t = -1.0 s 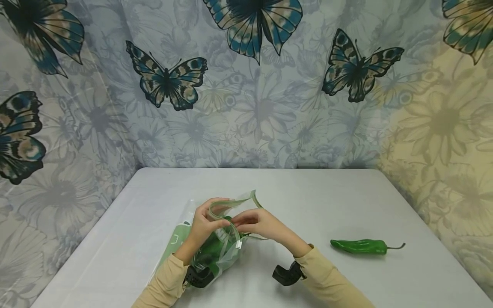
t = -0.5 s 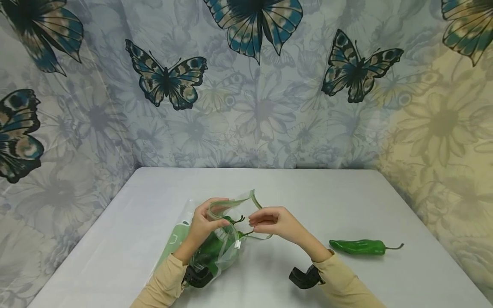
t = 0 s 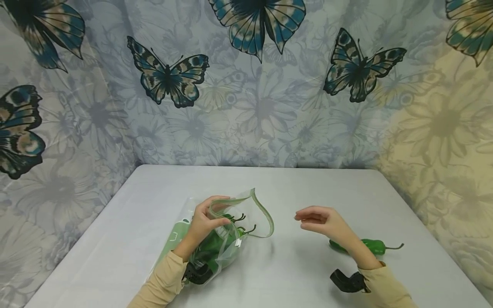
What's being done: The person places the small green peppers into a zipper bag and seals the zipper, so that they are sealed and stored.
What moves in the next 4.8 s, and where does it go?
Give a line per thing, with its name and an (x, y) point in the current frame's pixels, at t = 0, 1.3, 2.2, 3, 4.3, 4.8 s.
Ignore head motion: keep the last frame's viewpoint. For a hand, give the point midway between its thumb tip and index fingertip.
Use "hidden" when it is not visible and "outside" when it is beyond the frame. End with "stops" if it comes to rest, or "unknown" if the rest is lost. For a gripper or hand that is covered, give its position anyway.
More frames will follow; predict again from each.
small green pepper: (362, 246) (362, 246) (362, 246) (361, 247) (357, 232) (357, 231)
right hand: (308, 220) (391, 235) (385, 243) (382, 248) (383, 243) (382, 237)

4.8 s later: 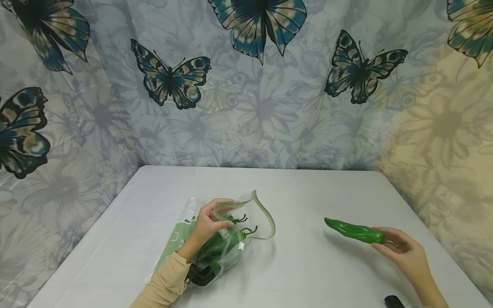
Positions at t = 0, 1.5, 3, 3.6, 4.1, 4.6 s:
small green pepper: (357, 232) (339, 219) (281, 204) (264, 205) (251, 207) (244, 212)
right hand: (383, 239) (367, 215) (303, 199) (286, 201) (275, 202) (266, 207)

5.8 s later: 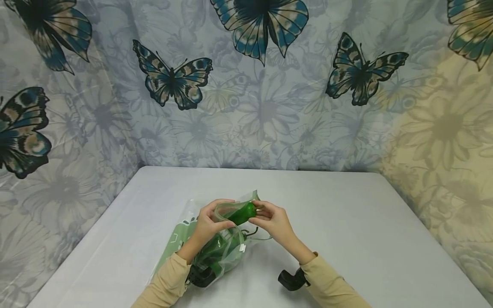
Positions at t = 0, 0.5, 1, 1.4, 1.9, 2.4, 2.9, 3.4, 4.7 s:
clear zipper bag with green cartoon print: (213, 240) (213, 241) (212, 241) (213, 241) (215, 244) (219, 244) (222, 246) stops
small green pepper: (237, 216) (230, 221) (223, 224) hidden hidden hidden hidden hidden hidden
left hand: (241, 213) (241, 214) (242, 215) (243, 215) (252, 220) (255, 224) (278, 255) (284, 266) (287, 298)
right hand: (257, 212) (249, 216) (242, 218) (246, 219) (270, 236) (284, 249) (294, 252) (298, 267) (290, 300)

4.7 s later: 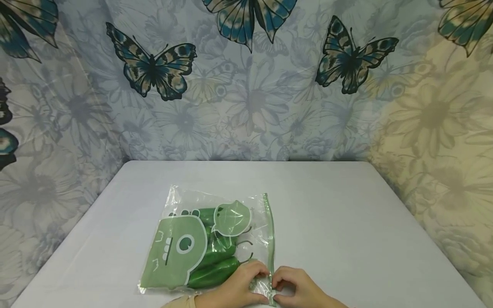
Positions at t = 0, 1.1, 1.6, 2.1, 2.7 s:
right hand: (280, 294) (281, 280) (282, 265) (281, 253) (280, 240)

